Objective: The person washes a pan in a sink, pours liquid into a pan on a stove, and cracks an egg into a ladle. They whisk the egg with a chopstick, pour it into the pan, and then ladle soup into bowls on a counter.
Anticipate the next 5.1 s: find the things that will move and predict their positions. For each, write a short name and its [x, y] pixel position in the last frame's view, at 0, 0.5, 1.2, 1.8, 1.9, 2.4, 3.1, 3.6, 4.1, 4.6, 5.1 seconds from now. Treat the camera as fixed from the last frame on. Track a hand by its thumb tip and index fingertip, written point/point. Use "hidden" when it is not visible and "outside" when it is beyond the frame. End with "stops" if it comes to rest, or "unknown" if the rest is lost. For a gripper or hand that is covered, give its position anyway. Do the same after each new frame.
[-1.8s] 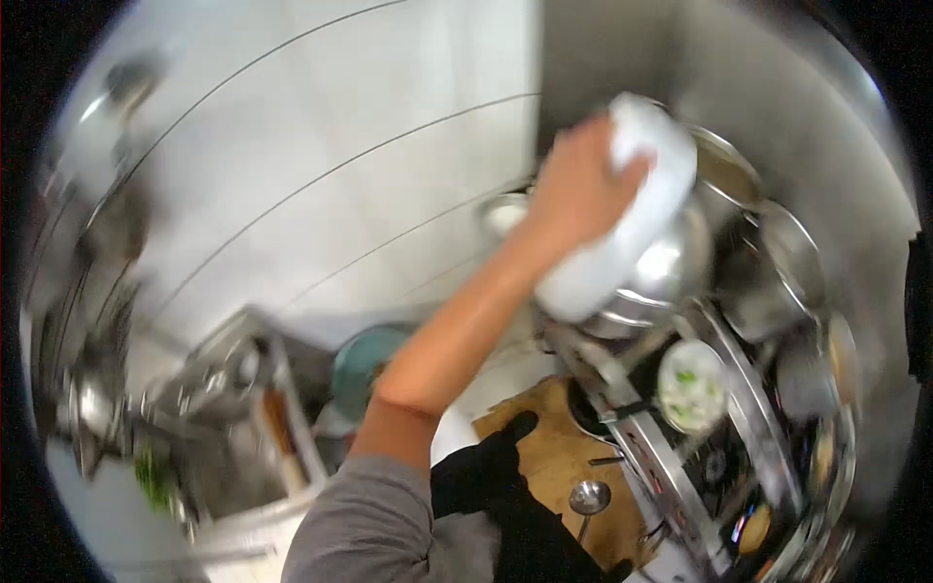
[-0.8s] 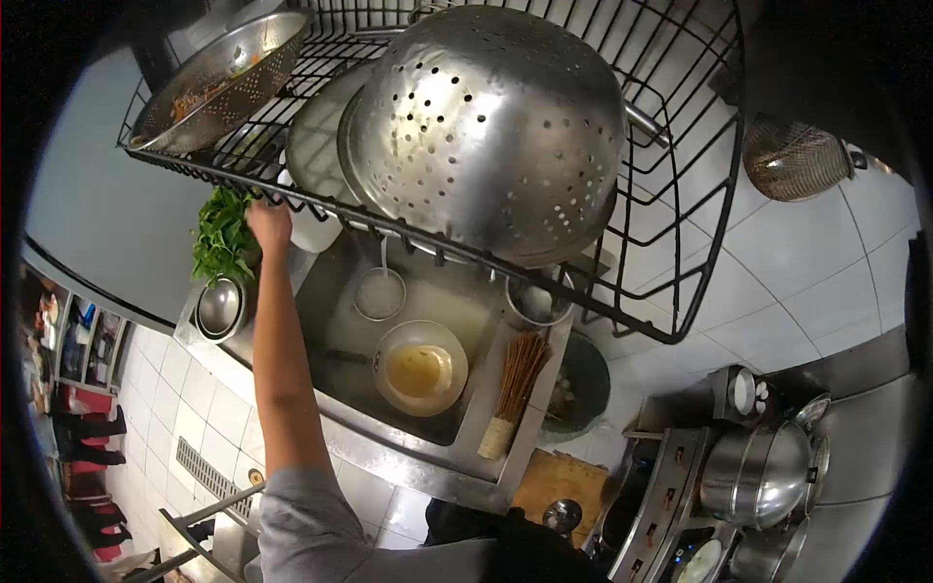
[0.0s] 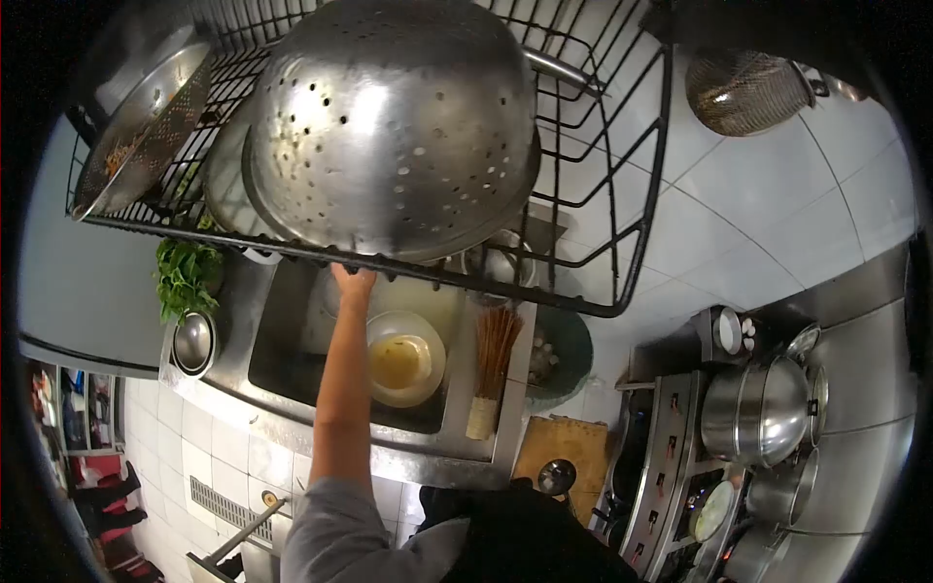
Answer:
long-handled steel ladle: [557, 478] [561, 489] [572, 501] [693, 558] [714, 548] [721, 528] [725, 523] [711, 529] [722, 530] [717, 545] outside
black-handled saucepan of soup: [713, 510] [713, 510] [713, 510] [713, 510] [713, 510] [713, 510] [713, 513] [716, 514] [712, 516] [705, 528] [660, 563]
left hand: [370, 257]/[358, 246] [379, 265]/[369, 246] [480, 287]/[461, 289] [543, 468]/[541, 454] [599, 478]/[606, 468] [638, 504]/[651, 496] [688, 504]/[682, 505] [687, 510]/[686, 503] [685, 504]/[687, 498] [682, 503]/[686, 494] [666, 514]/[671, 509]
right hand: [574, 535]/[567, 529] [566, 543]/[563, 543] [548, 549]/[543, 552] outside outside [680, 573]/[681, 573] [682, 559]/[692, 560] [687, 544]/[683, 541] [687, 553]/[685, 555] [675, 571]/[676, 573] outside

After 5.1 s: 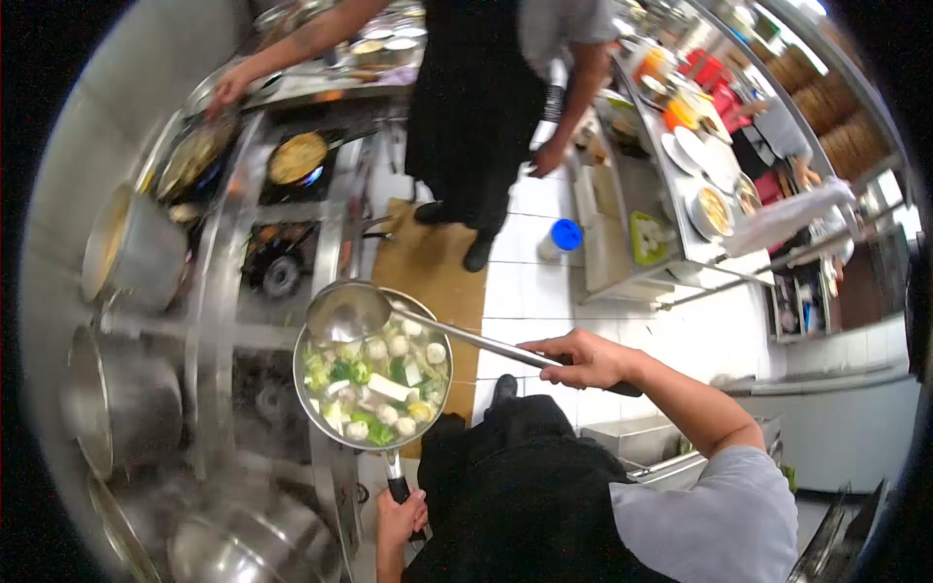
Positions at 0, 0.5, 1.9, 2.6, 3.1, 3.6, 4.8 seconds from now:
long-handled steel ladle: [350, 312] [638, 229] [733, 315] [713, 213] [676, 343] [598, 427] [622, 417]
black-handled saucepan of soup: [373, 370] [563, 296] [654, 233] [648, 229] [650, 221] [654, 219] [658, 214]
left hand: [424, 489]/[415, 498] [564, 422]/[551, 423] [622, 265]/[614, 259] [613, 260]/[606, 253] [615, 253]/[607, 246] [620, 249]/[613, 243] [626, 243]/[619, 237]
right hand: [546, 376]/[524, 347] [721, 376]/[708, 347] [720, 411]/[714, 401] [704, 309]/[714, 294] [642, 439]/[658, 429] [565, 493]/[571, 490] [584, 481]/[590, 483]

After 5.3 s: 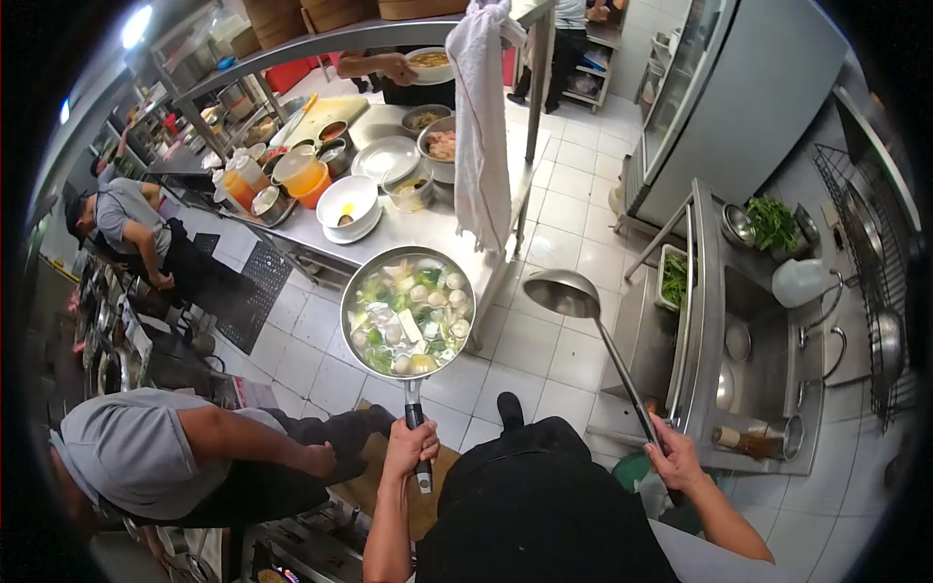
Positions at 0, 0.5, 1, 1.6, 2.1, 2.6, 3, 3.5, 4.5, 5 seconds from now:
long-handled steel ladle: [563, 294] [418, 219] [397, 228] [389, 159] [399, 153] [399, 176] [411, 218] [404, 239] [395, 154] [387, 152]
black-handled saucepan of soup: [408, 313] [400, 271] [389, 265] [388, 259] stops
left hand: [433, 422]/[427, 430] [428, 372]/[421, 379] [409, 361]/[401, 366] [401, 358]/[393, 362] [396, 358]/[391, 363] [406, 352]/[400, 359] [424, 346]/[419, 356] [429, 341]/[425, 351] [411, 347]/[406, 357] [404, 347]/[395, 357]
right hand: [647, 449]/[650, 417] [545, 314]/[536, 280] [498, 308]/[492, 294] [483, 214]/[479, 219] [453, 222]/[453, 225] [491, 289]/[489, 251] [502, 330]/[501, 293] [496, 333]/[493, 318] [465, 213]/[464, 217] [492, 245]/[488, 216]

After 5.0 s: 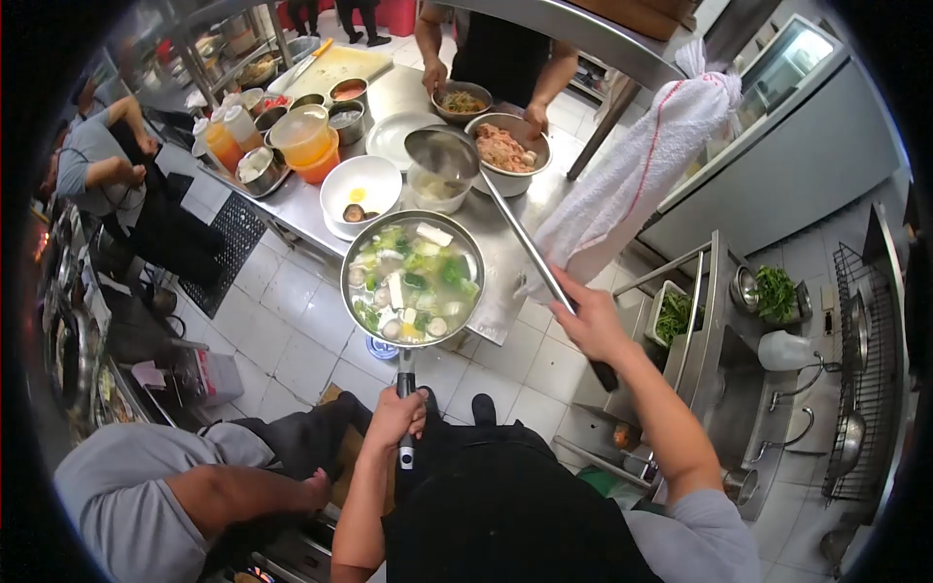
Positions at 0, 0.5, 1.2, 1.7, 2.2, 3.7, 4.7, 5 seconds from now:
long-handled steel ladle: [443, 153] [429, 305] [374, 277] [394, 306] [365, 271] [358, 160] [428, 248] [412, 269]
left hand: [427, 393]/[417, 403] [422, 392]/[411, 403] [434, 390]/[422, 402] [432, 390]/[421, 401] [447, 388]/[437, 400] stops
right hand: [555, 307]/[554, 269] [587, 396]/[567, 370] [522, 367]/[502, 341] [551, 393]/[531, 374] [484, 360]/[478, 360] [486, 283]/[479, 247] [564, 353]/[546, 331] [537, 373]/[522, 342]

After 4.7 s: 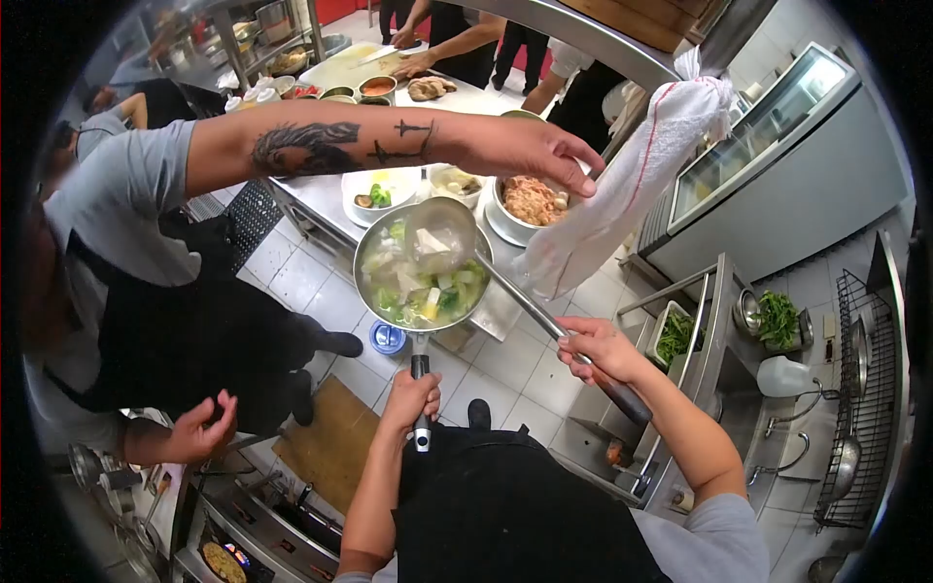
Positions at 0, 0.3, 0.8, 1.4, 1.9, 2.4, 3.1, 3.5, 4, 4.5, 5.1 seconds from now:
long-handled steel ladle: [442, 233] [425, 251] [423, 274] [513, 217] [468, 165] [395, 224] [407, 249] [400, 164] [394, 146] [445, 242] [446, 282]
right hand: [564, 345]/[548, 325] [536, 363]/[524, 333] [549, 363]/[531, 357] [546, 250]/[547, 257] [522, 265]/[521, 246] [517, 339]/[506, 302] [539, 322]/[527, 325] [509, 221]/[509, 227] [477, 238]/[472, 216] [597, 331]/[581, 297] [591, 356]/[571, 333]

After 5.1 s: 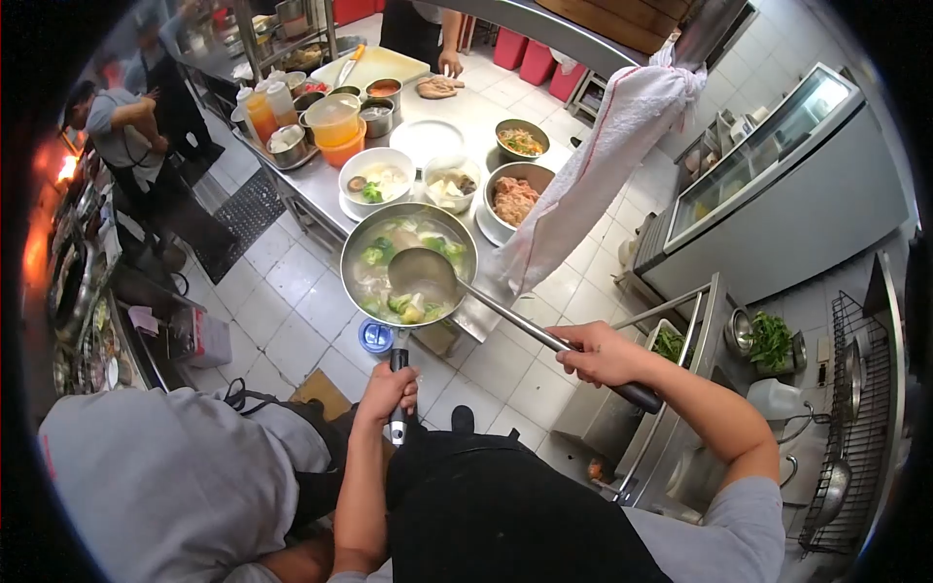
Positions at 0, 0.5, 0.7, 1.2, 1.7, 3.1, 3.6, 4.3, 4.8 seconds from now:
long-handled steel ladle: [424, 275] [395, 261] [377, 277] [387, 274] [406, 245] [381, 144] [384, 270] [393, 218] [389, 151]
right hand: [564, 358]/[547, 335] [546, 365]/[529, 333] [528, 360]/[510, 325] [513, 364]/[500, 346] [535, 333]/[521, 324] [468, 244]/[463, 219] [522, 369]/[507, 337] [532, 298]/[519, 298] [453, 228]/[448, 227]

